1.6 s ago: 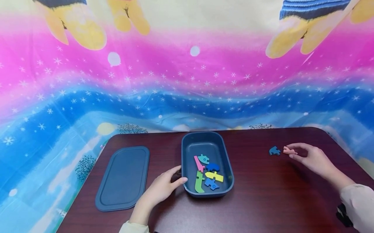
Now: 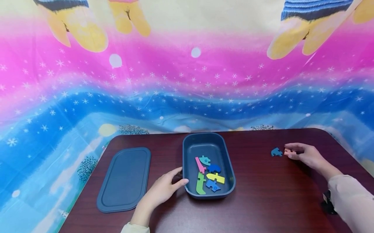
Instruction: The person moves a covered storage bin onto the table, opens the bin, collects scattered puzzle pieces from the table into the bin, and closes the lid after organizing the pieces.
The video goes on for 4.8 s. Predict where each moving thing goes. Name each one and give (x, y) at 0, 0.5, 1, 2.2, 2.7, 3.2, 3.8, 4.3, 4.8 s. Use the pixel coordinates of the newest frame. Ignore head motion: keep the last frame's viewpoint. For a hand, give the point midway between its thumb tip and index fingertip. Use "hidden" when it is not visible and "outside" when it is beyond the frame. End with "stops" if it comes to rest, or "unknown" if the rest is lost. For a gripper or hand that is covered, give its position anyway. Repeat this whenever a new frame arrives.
peach puzzle piece: (289, 152) (288, 152) (288, 153) (286, 151) (280, 152) (270, 154) (260, 156) (251, 157) (242, 158)
right hand: (289, 150) (288, 150) (287, 150) (286, 150) (280, 151) (271, 153) (261, 155) (252, 157) (243, 157)

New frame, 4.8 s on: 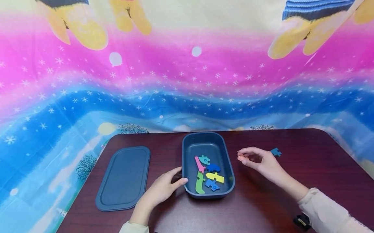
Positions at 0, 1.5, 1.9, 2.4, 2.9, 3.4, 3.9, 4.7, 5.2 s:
peach puzzle piece: (241, 158) (219, 153) stops
right hand: (242, 157) (219, 153) (217, 152) (215, 151) (213, 152) (213, 153) (214, 153) (221, 150) (229, 151)

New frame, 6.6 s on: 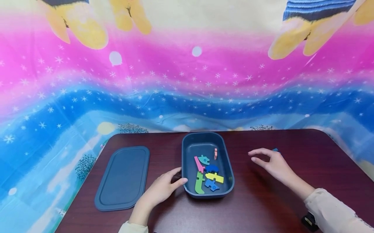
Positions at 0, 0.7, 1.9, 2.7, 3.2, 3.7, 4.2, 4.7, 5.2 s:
right hand: (252, 156) (264, 157) (281, 150) (279, 149) (276, 152) (275, 152) (275, 152) (277, 151) (273, 153)

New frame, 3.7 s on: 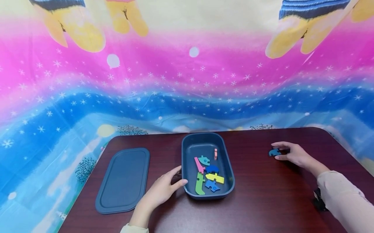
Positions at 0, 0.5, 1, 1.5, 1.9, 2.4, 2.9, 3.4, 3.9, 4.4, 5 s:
dark teal puzzle piece: (275, 153) (273, 153) (274, 153) (270, 154) (264, 155) (251, 155) (241, 157) (233, 162) (224, 168) (218, 172) (210, 176)
right hand: (275, 152) (276, 151) (277, 150) (273, 152) (267, 153) (254, 154) (242, 156) (234, 161) (226, 168) (219, 171) (211, 175)

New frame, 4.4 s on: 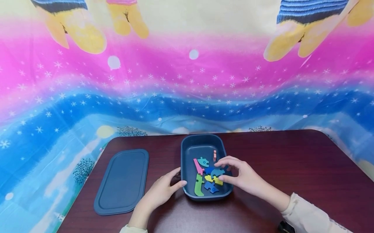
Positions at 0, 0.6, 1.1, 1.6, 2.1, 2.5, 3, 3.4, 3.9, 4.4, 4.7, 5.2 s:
dark teal puzzle piece: (217, 173) (209, 177) (206, 180) (203, 181) (205, 191) stops
right hand: (218, 172) (210, 176) (204, 179) (201, 180) (202, 180) (205, 179) (212, 178) (223, 175) (236, 168) (246, 163) (253, 160) (261, 158)

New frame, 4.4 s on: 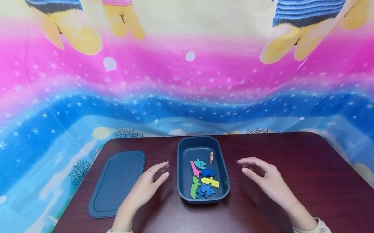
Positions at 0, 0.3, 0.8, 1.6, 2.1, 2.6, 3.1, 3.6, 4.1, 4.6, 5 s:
left hand: (171, 168) (170, 167) (167, 164) (148, 162) (132, 160) (108, 166) (98, 174) (95, 181) (99, 190) stops
right hand: (242, 165) (249, 162) (258, 160) (260, 160) (260, 160) (260, 161) (261, 160) (261, 161) (259, 161) stops

